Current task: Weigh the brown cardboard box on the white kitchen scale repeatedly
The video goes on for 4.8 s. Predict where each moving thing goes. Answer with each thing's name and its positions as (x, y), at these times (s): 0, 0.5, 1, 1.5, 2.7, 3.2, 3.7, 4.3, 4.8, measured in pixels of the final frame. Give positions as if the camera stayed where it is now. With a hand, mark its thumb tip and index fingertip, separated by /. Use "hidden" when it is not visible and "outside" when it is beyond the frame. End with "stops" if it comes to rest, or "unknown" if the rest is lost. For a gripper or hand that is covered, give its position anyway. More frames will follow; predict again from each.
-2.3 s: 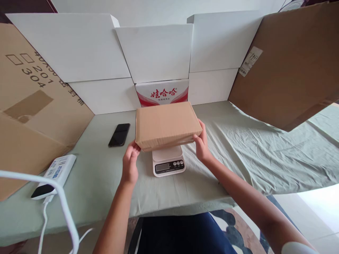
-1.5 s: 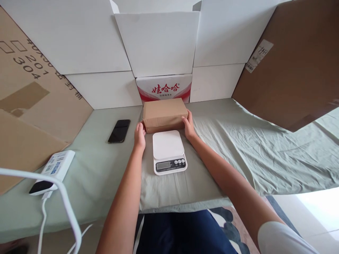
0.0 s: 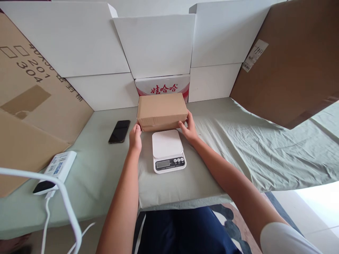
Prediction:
small brown cardboard box: (162, 112) (165, 130) (166, 132) (166, 132) (166, 129) (160, 114) stops
left hand: (138, 124)/(143, 120) (134, 155)/(141, 143) (130, 157)/(134, 142) (130, 156)/(140, 144) (129, 151)/(139, 141) (135, 123)/(142, 122) (130, 123)/(137, 120) (133, 124)/(143, 123) (135, 124)/(141, 121)
right hand: (179, 122)/(183, 109) (188, 142)/(192, 124) (196, 138)/(200, 121) (193, 142)/(193, 124) (192, 137)/(192, 121) (177, 119)/(179, 108) (183, 117)/(185, 111) (178, 122)/(180, 112) (176, 123)/(181, 111)

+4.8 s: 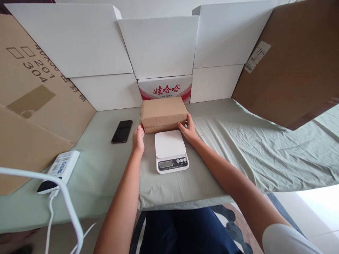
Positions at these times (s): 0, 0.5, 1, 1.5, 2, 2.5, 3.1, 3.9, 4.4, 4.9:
small brown cardboard box: (163, 114) (169, 128) (169, 132) (170, 132) (169, 133) (169, 132) (166, 111) (165, 115) stops
left hand: (138, 124)/(144, 122) (136, 151)/(142, 140) (134, 158)/(142, 146) (133, 159)/(142, 146) (129, 158)/(135, 143) (132, 158)/(138, 144) (133, 130)/(140, 124) (113, 127)/(124, 120) (122, 125)/(134, 120) (138, 124)/(146, 122)
right hand: (178, 123)/(183, 111) (188, 140)/(192, 124) (189, 145)/(195, 128) (191, 144)/(195, 128) (197, 141)/(198, 126) (196, 141)/(195, 127) (190, 123)/(191, 110) (199, 113)/(203, 109) (193, 115)/(193, 111) (182, 120)/(183, 112)

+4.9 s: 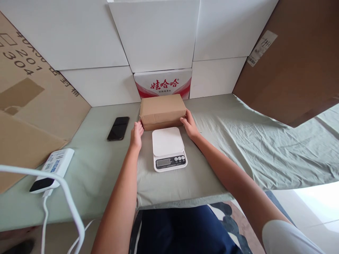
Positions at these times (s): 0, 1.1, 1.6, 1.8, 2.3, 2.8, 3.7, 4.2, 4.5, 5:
small brown cardboard box: (163, 111) (165, 129) (165, 130) (165, 130) (165, 130) (165, 130) (165, 130) (165, 130) (166, 127) (164, 109)
left hand: (134, 121)/(143, 118) (128, 157)/(134, 143) (129, 158)/(135, 144) (129, 158)/(136, 144) (128, 157)/(135, 144) (120, 159)/(127, 141) (121, 159)/(129, 141) (127, 158)/(136, 143) (128, 152)/(136, 139) (139, 119)/(144, 118)
right hand: (181, 117)/(182, 108) (184, 143)/(191, 126) (184, 145)/(192, 127) (185, 144)/(193, 126) (185, 144)/(193, 126) (197, 139)/(202, 122) (196, 138)/(194, 125) (192, 139)/(192, 123) (191, 137)/(192, 119) (181, 114)/(183, 104)

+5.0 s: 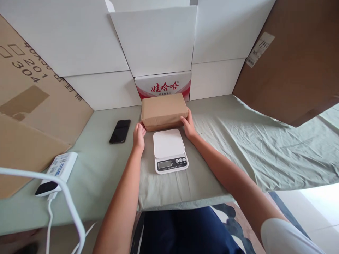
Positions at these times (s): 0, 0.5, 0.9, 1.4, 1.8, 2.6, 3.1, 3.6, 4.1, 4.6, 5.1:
small brown cardboard box: (164, 112) (164, 115) (164, 115) (165, 110) (168, 132) (166, 132) (166, 132) (166, 132) (166, 122) (162, 112) (163, 114)
left hand: (140, 123)/(145, 121) (105, 127)/(118, 120) (129, 123)/(139, 120) (135, 130)/(141, 123) (132, 163)/(139, 149) (127, 162)/(133, 146) (126, 162)/(134, 147) (130, 162)/(138, 147) (129, 148)/(137, 137) (139, 124)/(144, 123) (115, 125)/(125, 120)
right hand: (180, 117)/(183, 107) (202, 111)/(206, 106) (187, 116)/(187, 109) (186, 122)/(188, 107) (194, 148)/(195, 128) (198, 139)/(200, 123) (197, 140)/(194, 126) (196, 141)/(193, 126) (191, 132)/(191, 116) (178, 119)/(181, 110) (198, 112)/(201, 107)

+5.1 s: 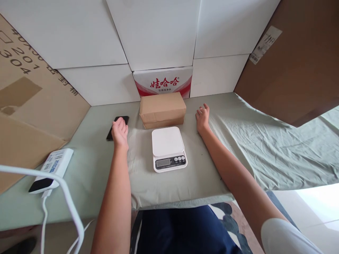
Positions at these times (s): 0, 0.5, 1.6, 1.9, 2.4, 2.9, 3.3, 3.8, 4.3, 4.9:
small brown cardboard box: (163, 110) (163, 110) (165, 128) (165, 129) (165, 129) (165, 129) (165, 129) (165, 128) (162, 107) (162, 112)
left hand: (112, 121)/(122, 116) (135, 120)/(142, 117) (131, 155)/(135, 141) (118, 155)/(121, 139) (125, 153)/(129, 138) (137, 151)/(137, 139) (138, 152)/(139, 140) (138, 152)/(140, 141) (139, 118)/(141, 116) (139, 119)/(142, 119)
right hand: (199, 109)/(202, 104) (184, 114)/(183, 105) (189, 142)/(192, 125) (199, 135)/(204, 119) (192, 139)/(195, 122) (186, 141)/(192, 123) (186, 141)/(192, 123) (186, 141)/(192, 122) (173, 117)/(181, 103) (176, 118)/(181, 107)

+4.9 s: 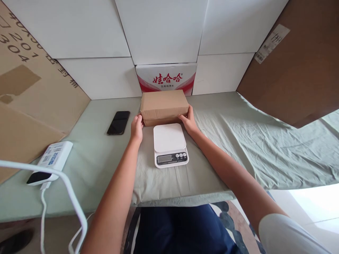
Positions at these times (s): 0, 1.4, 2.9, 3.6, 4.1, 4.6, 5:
small brown cardboard box: (164, 108) (167, 116) (170, 124) (170, 125) (169, 125) (169, 101) (166, 106)
left hand: (140, 114)/(143, 114) (144, 140)/(143, 131) (145, 148)/(141, 135) (144, 147)/(144, 136) (145, 146)/(144, 135) (143, 122)/(145, 118) (145, 115)/(147, 115)
right hand: (178, 115)/(184, 103) (185, 134)/(195, 115) (194, 137)/(197, 120) (198, 134)/(197, 119) (197, 134)/(195, 119) (191, 115)/(195, 99) (182, 112)/(184, 102)

